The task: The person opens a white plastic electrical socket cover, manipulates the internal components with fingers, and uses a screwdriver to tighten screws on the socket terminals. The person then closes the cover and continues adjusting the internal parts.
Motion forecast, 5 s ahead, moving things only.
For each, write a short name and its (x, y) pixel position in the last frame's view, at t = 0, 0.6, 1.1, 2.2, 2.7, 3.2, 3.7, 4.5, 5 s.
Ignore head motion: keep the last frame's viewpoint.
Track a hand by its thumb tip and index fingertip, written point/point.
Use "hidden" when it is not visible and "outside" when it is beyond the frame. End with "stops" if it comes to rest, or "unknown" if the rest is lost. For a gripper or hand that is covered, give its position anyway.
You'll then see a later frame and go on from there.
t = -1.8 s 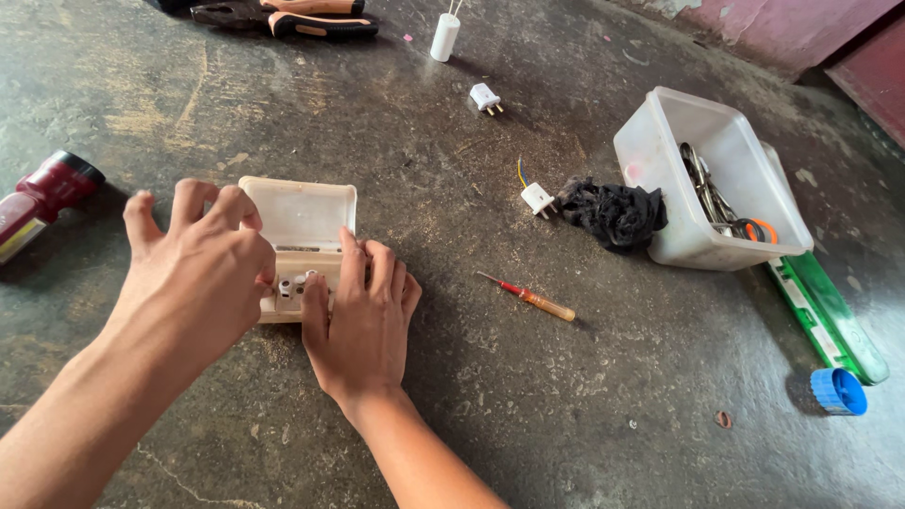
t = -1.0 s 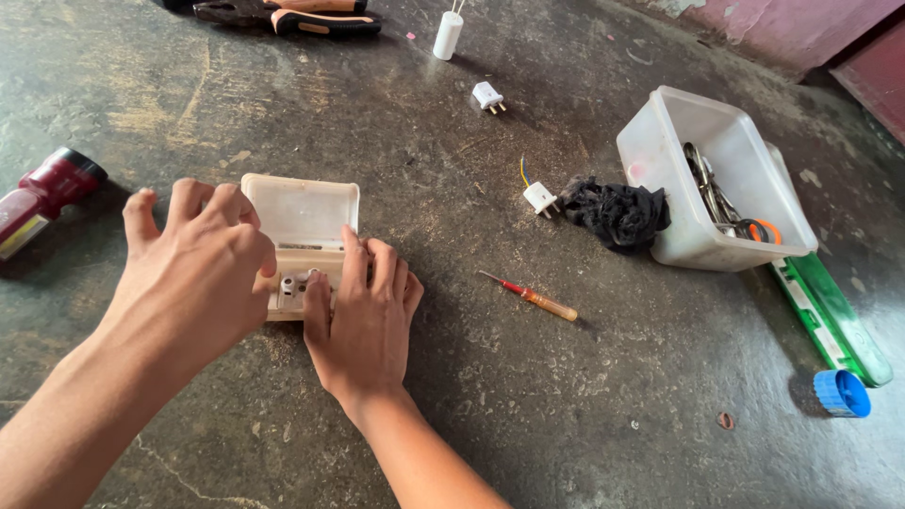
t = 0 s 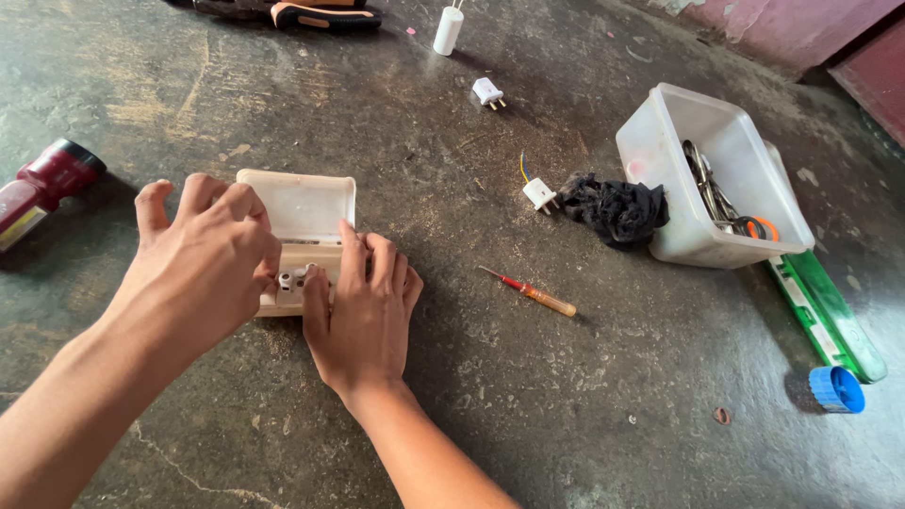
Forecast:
left hand: (262, 290)/(266, 268) (256, 296)/(263, 273) (249, 295)/(251, 277) (244, 282)/(268, 279) (262, 295)/(266, 277) (262, 299)/(260, 278) (256, 291)/(258, 280) (246, 289)/(264, 278) (262, 290)/(267, 267)

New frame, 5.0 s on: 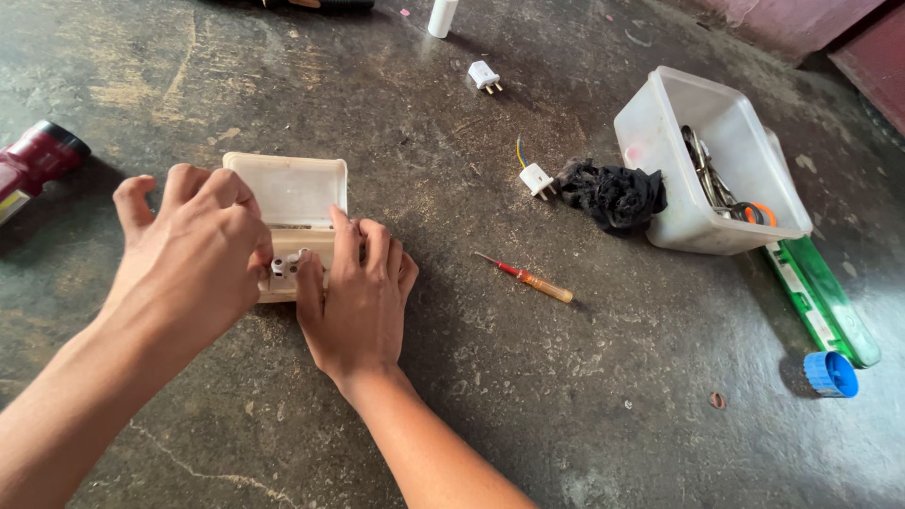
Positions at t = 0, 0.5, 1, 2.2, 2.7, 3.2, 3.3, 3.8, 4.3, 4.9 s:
left hand: (251, 279)/(255, 256) (239, 292)/(247, 270) (250, 281)/(251, 260) (243, 266)/(250, 261) (248, 267)/(263, 254) (214, 251)/(243, 239) (217, 267)/(234, 255) (239, 290)/(260, 259) (255, 279)/(230, 260) (239, 268)/(242, 254)

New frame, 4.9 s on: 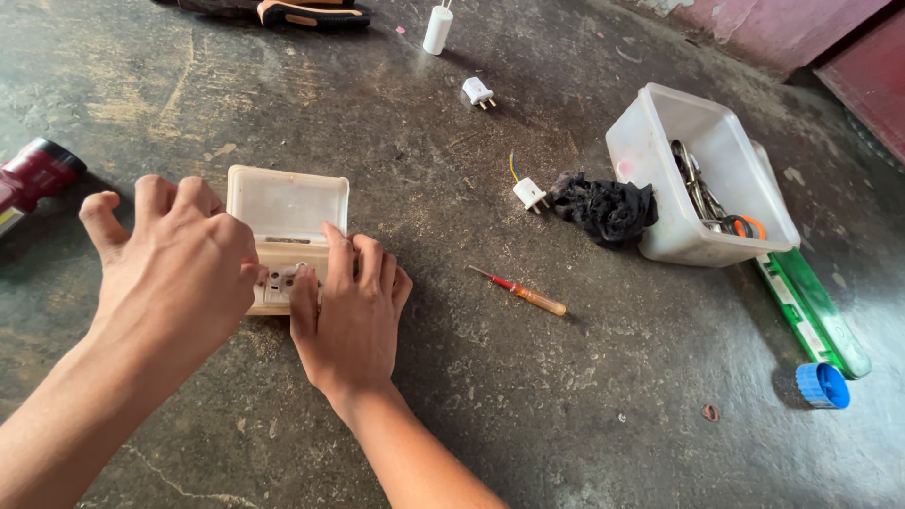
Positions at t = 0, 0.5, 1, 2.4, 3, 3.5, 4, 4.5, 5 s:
cream plastic box with hinged lid: (286, 243) (283, 243) (286, 240) (286, 240) (283, 242) (287, 240) (285, 242) (282, 245) (358, 211)
left hand: (234, 282)/(236, 268) (234, 285)/(250, 271) (235, 287)/(252, 265) (232, 290)/(253, 274) (234, 283)/(251, 274) (247, 289)/(253, 266) (233, 283)/(239, 275) (258, 306)/(266, 259) (220, 332)/(220, 258)
right hand: (303, 273)/(329, 225) (303, 273)/(332, 225) (302, 270)/(331, 223) (302, 269)/(333, 224) (304, 270)/(330, 224) (304, 270)/(332, 224) (304, 271)/(330, 224) (302, 269)/(337, 219) (360, 308)/(410, 227)

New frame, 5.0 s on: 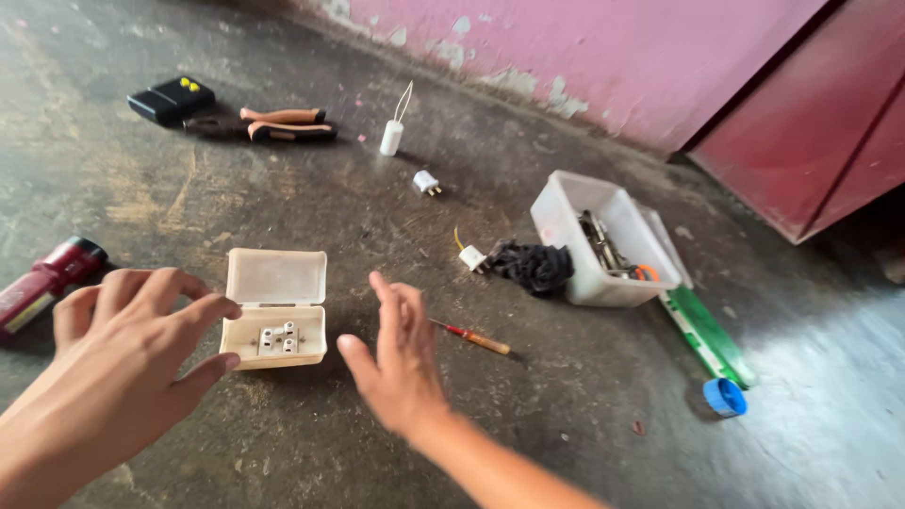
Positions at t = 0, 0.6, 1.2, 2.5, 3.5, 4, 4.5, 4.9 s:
small red and amber screwdriver: (471, 336) (471, 336) (471, 336) (471, 336) (505, 299) (514, 296) (520, 307) (513, 326)
white plug with yellow wire: (471, 257) (471, 257) (471, 257) (471, 257) (471, 257) (518, 207) (517, 227) (515, 238)
left hand: (232, 365)/(231, 308) (185, 387)/(266, 354) (308, 360)/(374, 315) (379, 329)/(383, 243) (430, 291)/(419, 241) (436, 281)/(435, 228) (459, 272)/(454, 221) (464, 355)/(476, 285)
right hand: (344, 339)/(380, 272) (495, 444)/(438, 379) (586, 348)/(528, 290) (464, 262)/(455, 256) (484, 323)/(466, 286) (457, 264)/(461, 221) (464, 292)/(463, 244) (488, 334)/(470, 288)

